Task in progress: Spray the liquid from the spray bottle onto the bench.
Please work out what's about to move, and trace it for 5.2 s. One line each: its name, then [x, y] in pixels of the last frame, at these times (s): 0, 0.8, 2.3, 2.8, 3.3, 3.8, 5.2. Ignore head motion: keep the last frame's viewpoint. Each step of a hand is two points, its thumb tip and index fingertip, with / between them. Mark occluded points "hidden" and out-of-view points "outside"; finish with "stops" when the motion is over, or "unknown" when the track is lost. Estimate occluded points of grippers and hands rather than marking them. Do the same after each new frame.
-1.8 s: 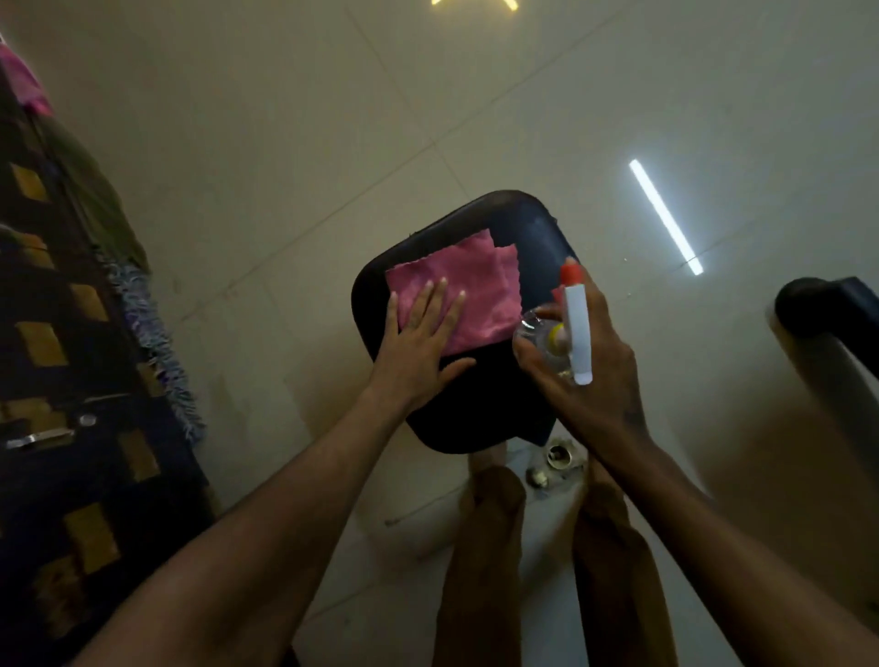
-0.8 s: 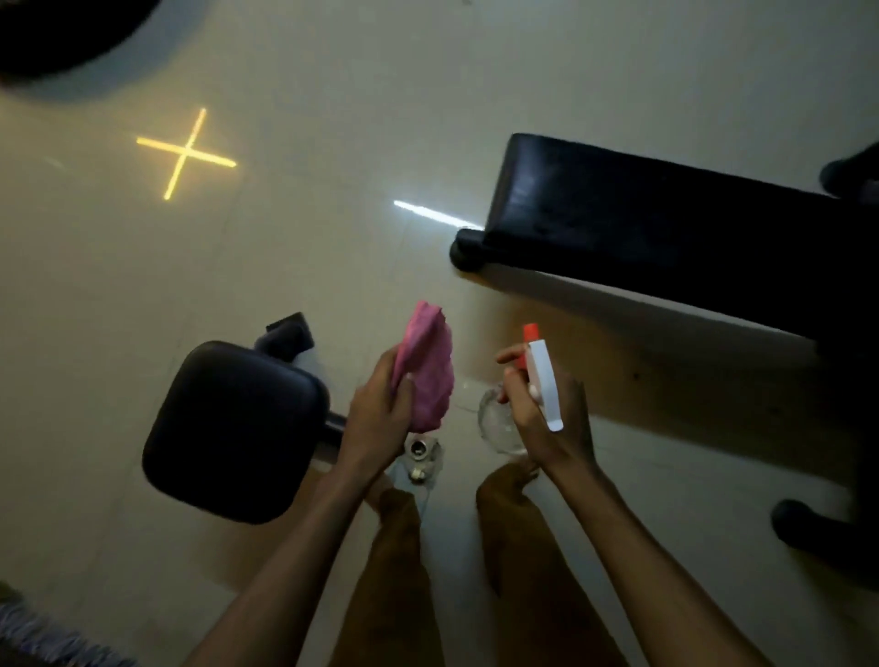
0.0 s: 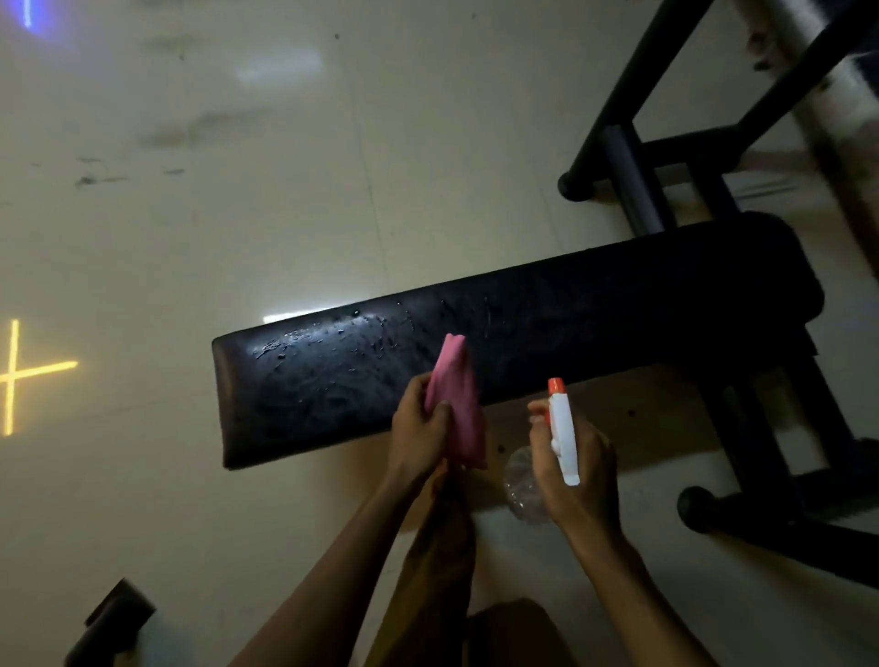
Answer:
pink towel: [456, 399] [527, 322] [535, 329] [535, 329] [535, 329] [535, 329] [520, 334]
clear spray bottle with white and red trigger head: [544, 461] [528, 372] [390, 435] [436, 450] [481, 414] [510, 435] [648, 296]
left hand: [445, 404]/[447, 378] [497, 326]/[485, 308] [285, 428]/[242, 412] [317, 419]/[296, 390] [365, 389]/[346, 359] [392, 395]/[375, 361] [509, 328]/[488, 307]
right hand: [540, 421]/[535, 429] [521, 337]/[520, 332] [318, 401]/[328, 407] [366, 411]/[379, 415] [417, 369]/[426, 372] [455, 375]/[465, 387] [654, 236]/[651, 243]

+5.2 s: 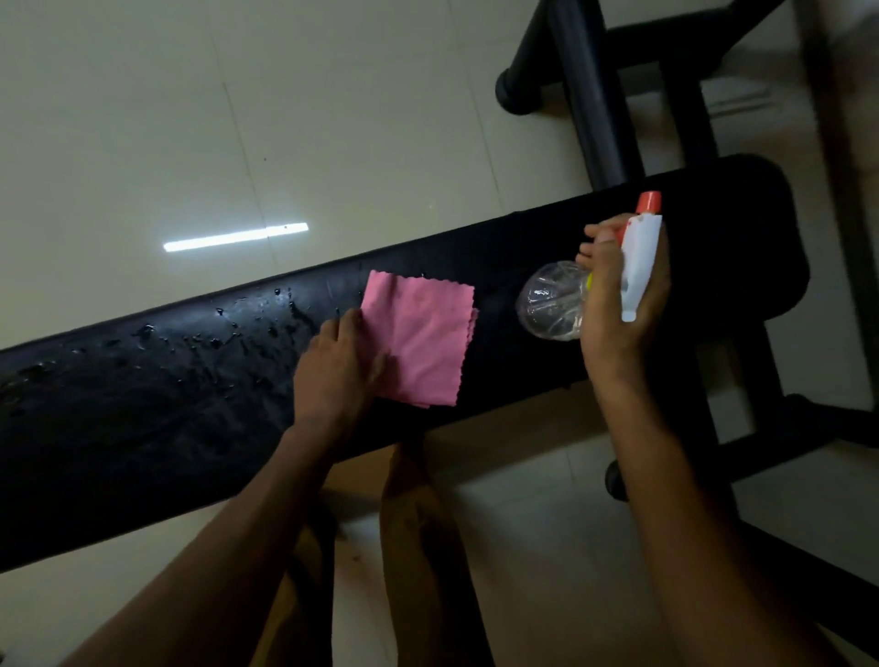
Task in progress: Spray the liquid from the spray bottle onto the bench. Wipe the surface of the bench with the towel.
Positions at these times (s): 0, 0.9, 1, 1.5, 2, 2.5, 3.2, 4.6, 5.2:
pink towel: [418, 338] [428, 342] [425, 344] [346, 337] [264, 353] [187, 331] [226, 363] [43, 437] [0, 499]
clear spray bottle with white and red trigger head: [591, 285] [578, 298] stops
left hand: [388, 352]/[358, 315] [397, 360]/[394, 309] [403, 362]/[394, 309] [307, 366]/[279, 303] [83, 407]/[44, 376] [70, 419]/[20, 389] [47, 425]/[10, 390] [48, 423]/outside outside
right hand: [604, 233]/[600, 235] [558, 302]/[617, 263] [557, 326]/[611, 297] [298, 426]/[340, 324] [169, 366]/[198, 295] [54, 361]/[81, 298] [112, 405]/[101, 354] [165, 364]/[168, 313] [163, 365]/[165, 314]

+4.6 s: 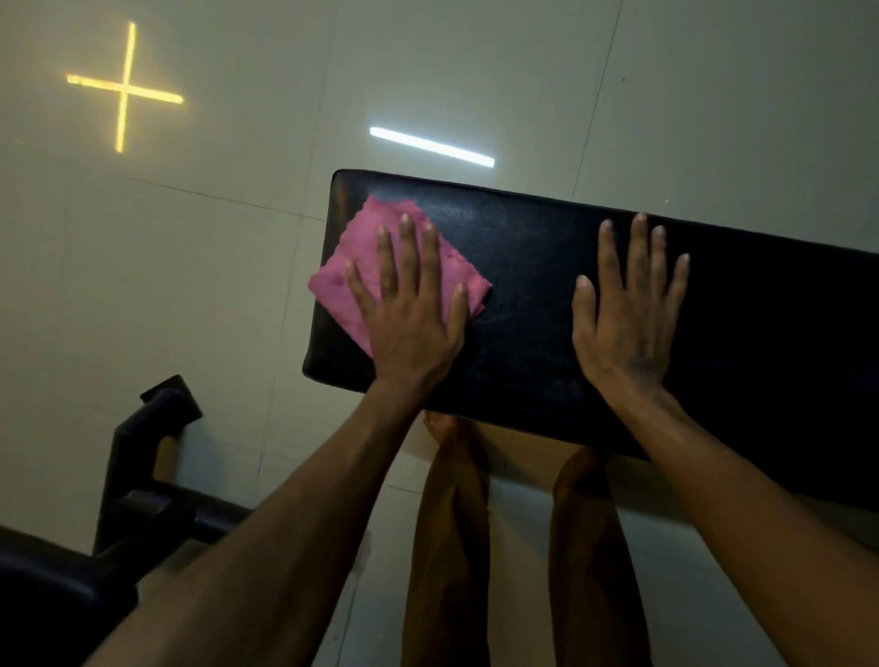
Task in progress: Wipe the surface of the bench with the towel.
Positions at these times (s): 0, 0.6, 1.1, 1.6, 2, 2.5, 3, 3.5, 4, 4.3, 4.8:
pink towel: [398, 281] [347, 320] [447, 361] [497, 364] [591, 373] [621, 378] [703, 303] [793, 266] [746, 423] [703, 414] [713, 408]
left hand: [461, 280]/[420, 229] [367, 283]/[314, 270] [487, 336]/[423, 324] [394, 339]/[370, 287] [418, 314]/[418, 258] [419, 315]/[417, 257] [520, 330]/[518, 268] [522, 330]/[516, 263] stops
right hand: [589, 276]/[621, 222] [588, 276]/[619, 222] [633, 275]/[623, 237] [468, 399]/[461, 342] [528, 390]/[542, 335] [552, 399]/[569, 342] [630, 314]/[662, 254] [744, 232]/[770, 194] [691, 422]/[714, 376] [642, 420]/[661, 371] [647, 409]/[684, 364]

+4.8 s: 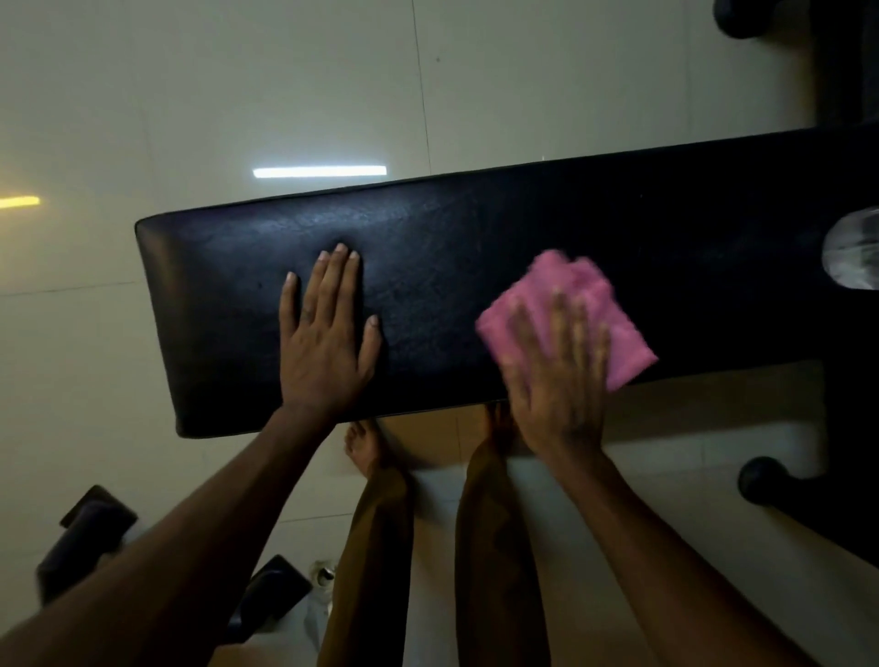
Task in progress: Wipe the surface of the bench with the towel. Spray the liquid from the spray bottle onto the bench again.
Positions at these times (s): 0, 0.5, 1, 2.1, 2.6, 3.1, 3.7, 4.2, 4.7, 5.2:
pink towel: [566, 330] [593, 279] [611, 247] [534, 279] stops
clear spray bottle with white and red trigger head: [856, 249] [856, 249] [856, 249] [856, 249] [856, 249] [860, 245] [744, 416] [844, 389] outside outside
left hand: [371, 314]/[345, 254] [390, 311]/[367, 252] [492, 295]/[472, 237] [462, 257]/[448, 229] [721, 265]/[718, 187] [722, 278]/[701, 206] [735, 291]/[696, 214] [811, 287]/[817, 204] [869, 283]/[878, 196] outside
right hand: [513, 352]/[528, 299] [534, 311]/[542, 251] [555, 272]/[569, 217] [638, 253]/[664, 206] outside outside [847, 321]/[834, 344] outside outside outside

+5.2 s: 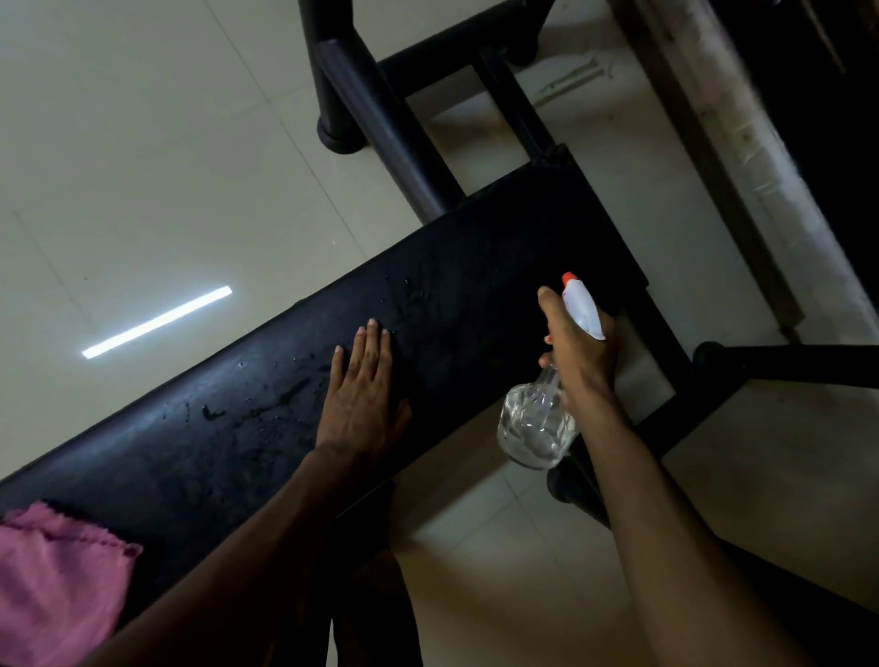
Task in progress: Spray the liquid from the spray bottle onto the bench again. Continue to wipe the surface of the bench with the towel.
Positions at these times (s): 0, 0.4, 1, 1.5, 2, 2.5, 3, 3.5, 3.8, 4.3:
pink towel: [58, 584] [58, 584] [58, 584] [58, 584] [58, 584] [58, 584] [58, 584] [58, 584] [58, 584] [36, 580]
clear spray bottle with white and red trigger head: [554, 381] [588, 379] [569, 461] [470, 551] [388, 625] [195, 651] outside outside outside outside
left hand: [408, 393]/[380, 327] [414, 393]/[382, 327] [364, 433]/[336, 374] [296, 494]/[248, 437] [238, 558]/[197, 495] [96, 645]/[87, 586] outside outside outside outside
right hand: [546, 286]/[554, 279] [603, 295]/[605, 287] [570, 380]/[563, 382] [431, 491]/[453, 526] [327, 576]/[346, 626] [82, 653]/outside outside outside outside outside

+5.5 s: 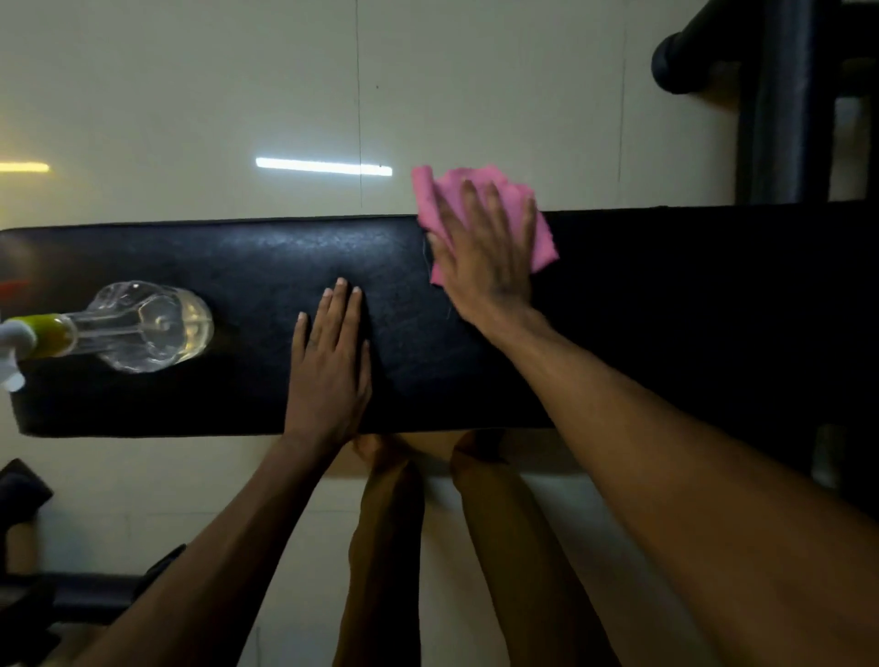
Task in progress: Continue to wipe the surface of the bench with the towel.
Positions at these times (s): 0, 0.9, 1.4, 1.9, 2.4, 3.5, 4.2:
pink towel: [483, 228] [394, 375] [504, 380] [576, 367] [588, 307] [762, 255] outside
left hand: [363, 341]/[352, 291] [314, 344]/[310, 293] [316, 347]/[309, 292] [378, 369]/[363, 310] [473, 360]/[459, 296] [555, 314]/[553, 255] [665, 302]/[661, 244]
right hand: [437, 236]/[441, 181] [349, 413]/[357, 362] [454, 401]/[487, 352] [531, 381]/[561, 336] [545, 337]/[558, 284] [728, 265]/[759, 215] outside

